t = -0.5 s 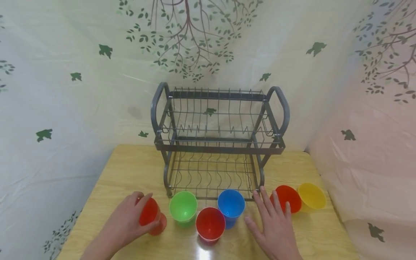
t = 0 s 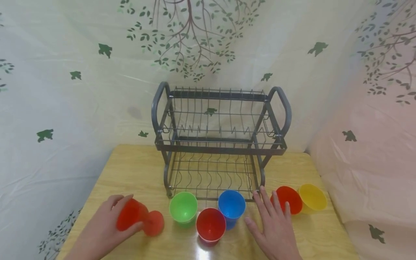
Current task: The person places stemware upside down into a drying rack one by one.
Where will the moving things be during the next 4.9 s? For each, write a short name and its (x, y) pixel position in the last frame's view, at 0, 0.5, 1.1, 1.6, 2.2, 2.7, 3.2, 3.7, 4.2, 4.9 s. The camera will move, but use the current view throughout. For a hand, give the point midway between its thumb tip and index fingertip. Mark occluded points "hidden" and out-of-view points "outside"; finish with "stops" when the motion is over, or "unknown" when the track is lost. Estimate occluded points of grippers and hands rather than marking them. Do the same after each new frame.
red plastic wine glass: (137, 217) (118, 216) (116, 208) (143, 205) (182, 199) (213, 201) (222, 198) (230, 199) (235, 199) (269, 184)
left hand: (140, 210) (113, 208) (93, 201) (119, 192) (160, 193) (190, 196) (200, 193) (208, 193) (203, 192) (169, 200)

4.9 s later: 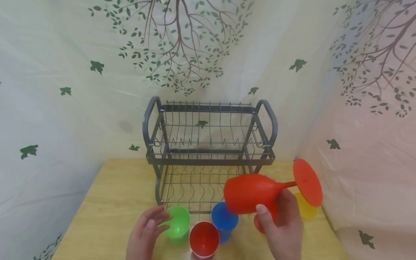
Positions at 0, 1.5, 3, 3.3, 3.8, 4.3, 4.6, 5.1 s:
red plastic wine glass: (259, 192) (266, 115) (249, 116) (248, 118) stops
left hand: (161, 213) (160, 222) (162, 223) (161, 223) (162, 224) (169, 222) (176, 219) (181, 220)
right hand: (266, 189) (271, 112) (251, 114) (250, 116) (250, 116) (259, 113) (276, 119) (287, 143)

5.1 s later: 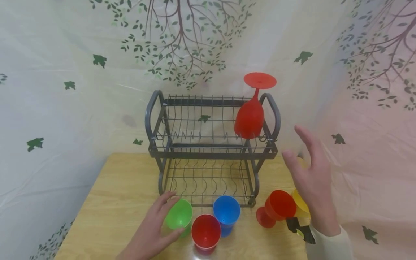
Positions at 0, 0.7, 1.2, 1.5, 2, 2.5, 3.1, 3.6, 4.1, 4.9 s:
green plastic wine glass: (179, 217) (179, 217) (179, 217) (178, 218) (168, 221) (156, 220) (152, 214) (158, 210) (162, 203) (177, 197)
left hand: (183, 213) (185, 214) (185, 215) (182, 215) (170, 217) (154, 216) (142, 214) (139, 210) (138, 206) (151, 197)
right hand: (290, 138) (282, 175) (277, 181) (276, 182) (273, 185) (268, 189) (265, 190) (257, 194) (251, 195) (233, 204)

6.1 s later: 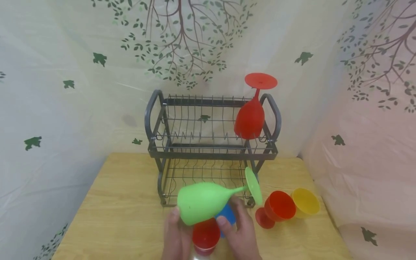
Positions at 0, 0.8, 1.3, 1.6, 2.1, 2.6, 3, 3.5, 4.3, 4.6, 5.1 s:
green plastic wine glass: (211, 200) (224, 202) (237, 199) (240, 195) (250, 172) (252, 138) (239, 116) (229, 106) (219, 107) (217, 108) (216, 111)
left hand: (188, 201) (196, 202) (190, 205) (186, 214) (177, 215) (177, 217) (178, 217) (175, 222) (170, 220) stops
right hand: (222, 201) (234, 202) (245, 201) (249, 198) (258, 177) (261, 138) (248, 116) (237, 106) (224, 105) (223, 107) (221, 109)

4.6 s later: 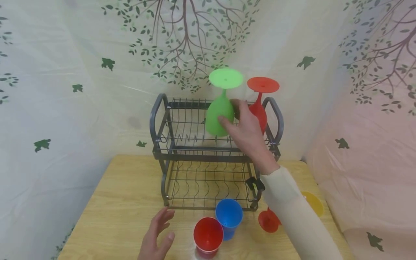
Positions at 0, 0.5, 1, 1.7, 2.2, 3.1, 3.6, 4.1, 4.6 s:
red plastic wine glass: (208, 235) (208, 235) (208, 235) (208, 235) (208, 235) (208, 235) (212, 233) (208, 233) (197, 234)
left hand: (172, 219) (173, 221) (177, 221) (193, 220) (208, 221) (216, 229) (220, 232) (214, 231) (202, 230)
right hand: (226, 110) (224, 112) (224, 113) (243, 117) (259, 143) (250, 183) (250, 196) (252, 197) (247, 199)

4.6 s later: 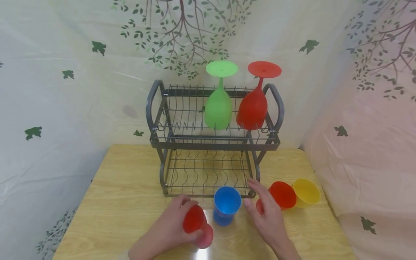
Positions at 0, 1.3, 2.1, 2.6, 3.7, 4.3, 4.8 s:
red plastic wine glass: (196, 222) (189, 225) (194, 215) (198, 205) (211, 199) (216, 200) (217, 199)
left hand: (201, 219) (176, 208) (174, 199) (178, 194) (191, 194) (195, 195) (198, 195)
right hand: (246, 188) (248, 188) (255, 186) (258, 187) (240, 199) (231, 199) (229, 199)

